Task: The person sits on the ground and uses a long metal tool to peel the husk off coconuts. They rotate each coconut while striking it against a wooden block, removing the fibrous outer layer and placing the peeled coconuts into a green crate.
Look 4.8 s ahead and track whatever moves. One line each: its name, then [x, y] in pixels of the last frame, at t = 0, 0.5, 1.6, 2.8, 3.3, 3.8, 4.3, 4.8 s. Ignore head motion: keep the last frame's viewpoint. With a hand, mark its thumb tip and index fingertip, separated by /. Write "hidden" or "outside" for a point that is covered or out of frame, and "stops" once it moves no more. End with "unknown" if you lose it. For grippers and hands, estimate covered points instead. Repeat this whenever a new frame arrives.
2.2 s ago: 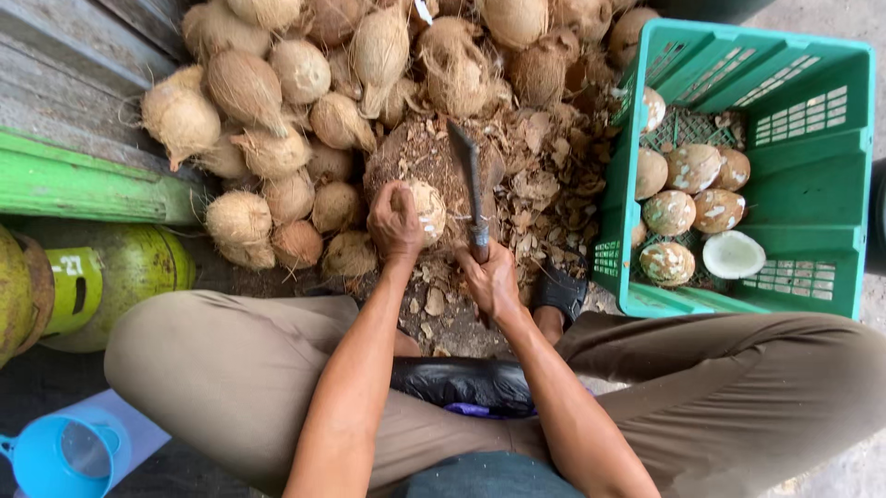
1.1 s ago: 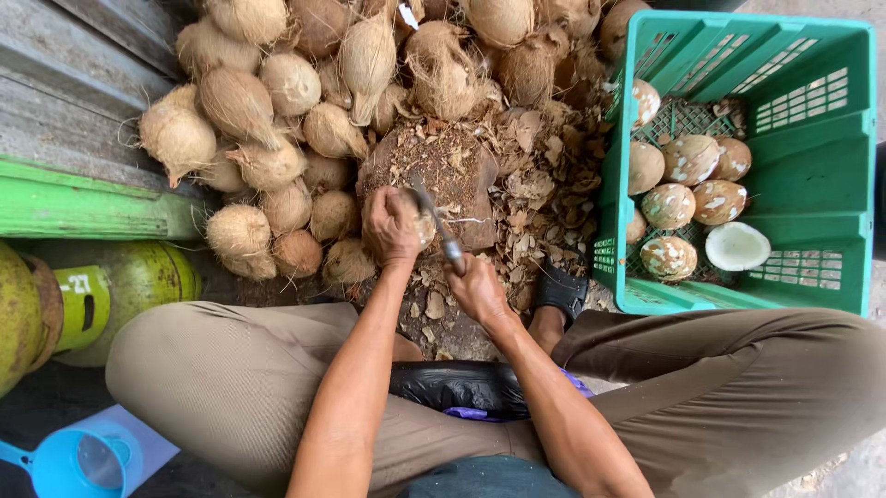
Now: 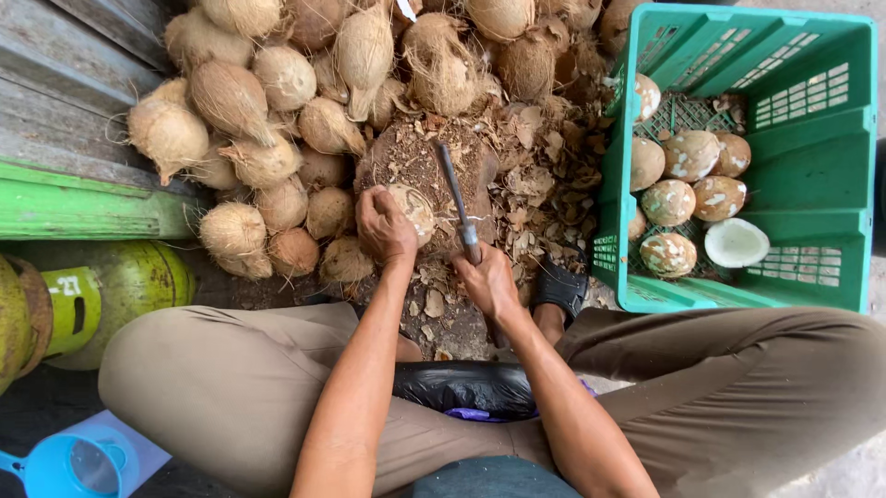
machete with wooden handle: [468, 234] [470, 236] [474, 227] [452, 246] [464, 227] [466, 231] [465, 242] [461, 238]
left hand: [380, 193]/[391, 198] [381, 187]/[387, 196] [384, 188]/[393, 194] [397, 178]/[389, 190] [393, 185]/[390, 194] [386, 181]/[385, 195] stops
right hand: [462, 258]/[466, 270] [458, 258]/[464, 270] [454, 249]/[471, 268] [446, 272]/[451, 279] [448, 254]/[462, 270] [454, 255]/[466, 268] [459, 260]/[465, 273] [450, 272]/[462, 277]

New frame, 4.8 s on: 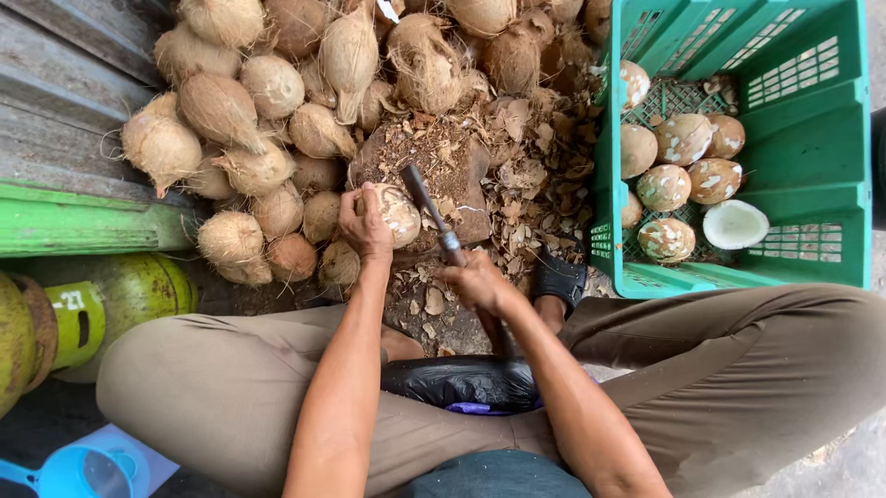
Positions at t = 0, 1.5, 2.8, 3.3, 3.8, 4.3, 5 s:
machete with wooden handle: [450, 241] [453, 227] [455, 227] [451, 228] [439, 240] [454, 222] [464, 221]
left hand: [366, 189]/[370, 200] [372, 201]/[377, 203] [370, 199]/[377, 207] [372, 200]/[378, 205] [373, 199]/[378, 205] [372, 195]/[378, 201] [385, 203]/[371, 190]
right hand: [442, 275]/[453, 279] [438, 254]/[444, 270] [438, 250]/[452, 265] [432, 248]/[447, 271] [430, 268]/[431, 276] [434, 247]/[443, 266] [449, 246]/[462, 259]

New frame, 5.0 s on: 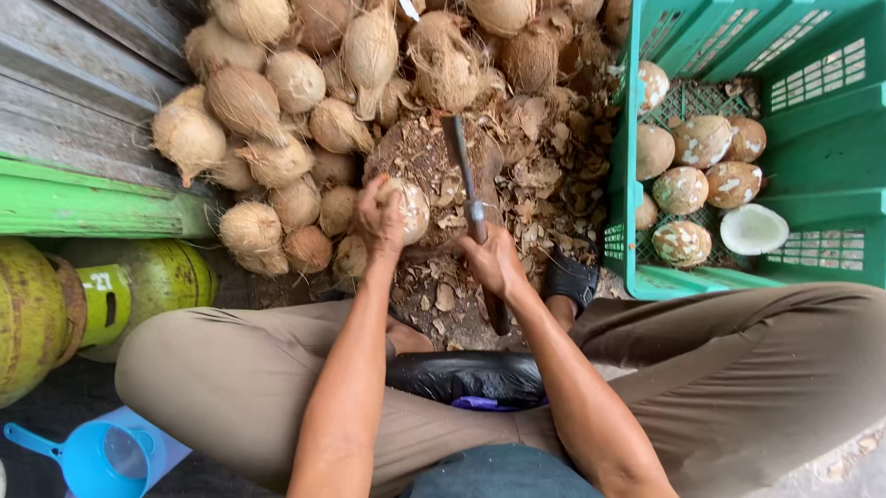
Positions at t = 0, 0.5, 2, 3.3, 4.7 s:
machete with wooden handle: [475, 214] [460, 219] [476, 226] [461, 227] [477, 223]
left hand: [397, 195]/[384, 183] [388, 187]/[389, 193] [425, 190]/[379, 184] [414, 184]/[408, 186] [409, 180]/[388, 182]
right hand: [459, 239]/[471, 253] [446, 241]/[458, 259] [463, 245]/[471, 257] [450, 256]/[461, 268] [461, 245]/[469, 254]

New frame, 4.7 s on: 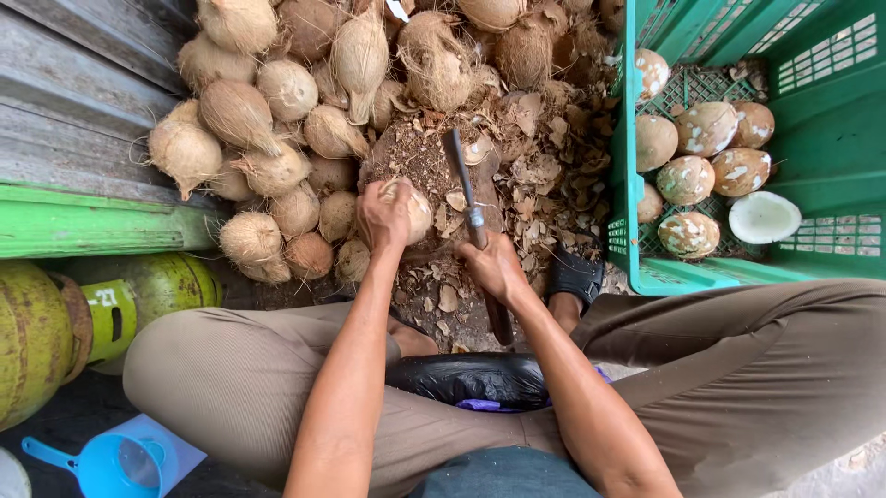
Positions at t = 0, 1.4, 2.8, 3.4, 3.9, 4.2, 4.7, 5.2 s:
machete with wooden handle: [475, 221] [460, 239] [467, 239] [457, 243] [461, 236] [481, 211] [492, 211] [487, 217]
left hand: [405, 179]/[385, 181] [401, 185]/[390, 196] [395, 189]/[389, 200] [396, 184]/[395, 192] [405, 189]/[395, 189] stops
right hand: [458, 244]/[467, 253] [450, 268]/[455, 276] [454, 266]/[469, 277] [448, 264]/[461, 282] [446, 265]/[463, 281] [455, 240]/[463, 258] [468, 239]/[467, 248] [462, 237]/[471, 252]

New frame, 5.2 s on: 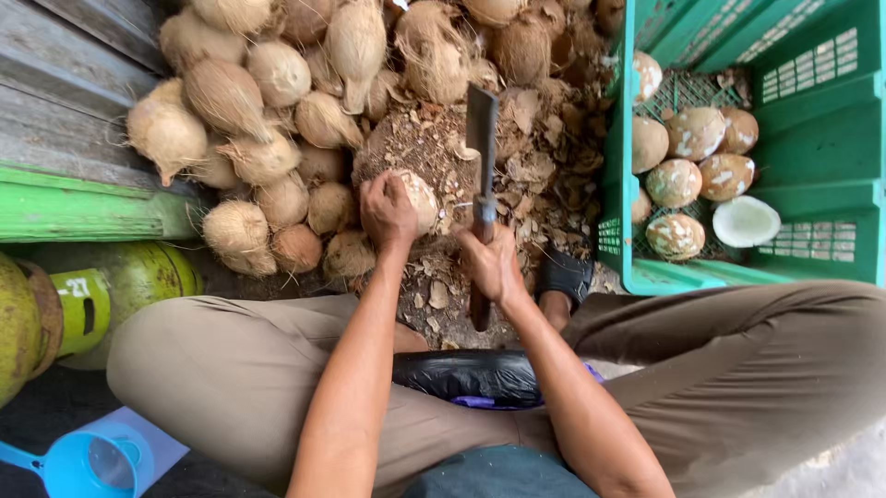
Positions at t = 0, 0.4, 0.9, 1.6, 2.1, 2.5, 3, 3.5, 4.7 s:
partly peeled coconut: [410, 202] [410, 202] [405, 220] [397, 208] [397, 215] stops
machete with wooden handle: [485, 208] [462, 232] [463, 246] [490, 225] [467, 234] [454, 226] [446, 234] [451, 236] [454, 236]
left hand: [391, 170]/[393, 175] [395, 184]/[395, 185] [406, 189]/[388, 183] [421, 199]/[379, 173] [414, 180]/[376, 170] [380, 179]/[387, 191] [379, 185]/[385, 188] [391, 190]/[394, 188] [388, 188]/[393, 186]
right hand: [460, 228]/[468, 243] [450, 265]/[452, 273] [448, 279]/[464, 285] [471, 245]/[485, 255] [457, 250]/[467, 258] [442, 245]/[444, 256] [434, 254]/[453, 271] [443, 259]/[453, 269] [450, 258]/[462, 266]

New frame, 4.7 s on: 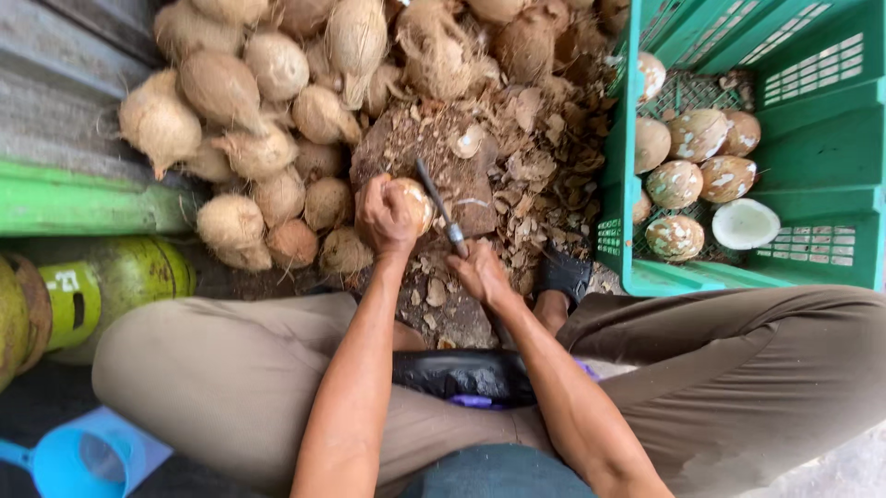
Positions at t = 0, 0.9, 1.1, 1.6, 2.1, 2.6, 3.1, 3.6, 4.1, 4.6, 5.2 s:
left hand: [389, 182]/[394, 180] [387, 177]/[391, 183] [383, 179]/[386, 186] [370, 177]/[376, 183] [372, 177]/[376, 185] [377, 181]/[381, 183] [379, 176]/[369, 187] [382, 171]/[399, 186] [384, 175]/[394, 183] [393, 172]/[397, 175] [397, 173]/[401, 182]
right hand: [450, 255]/[462, 263] [442, 261]/[445, 265] [445, 245]/[450, 262] [449, 241]/[447, 250] [441, 253]/[443, 263] [445, 240]/[457, 252] [446, 249]/[457, 262] [441, 245]/[445, 254] [439, 245]/[451, 264] stops

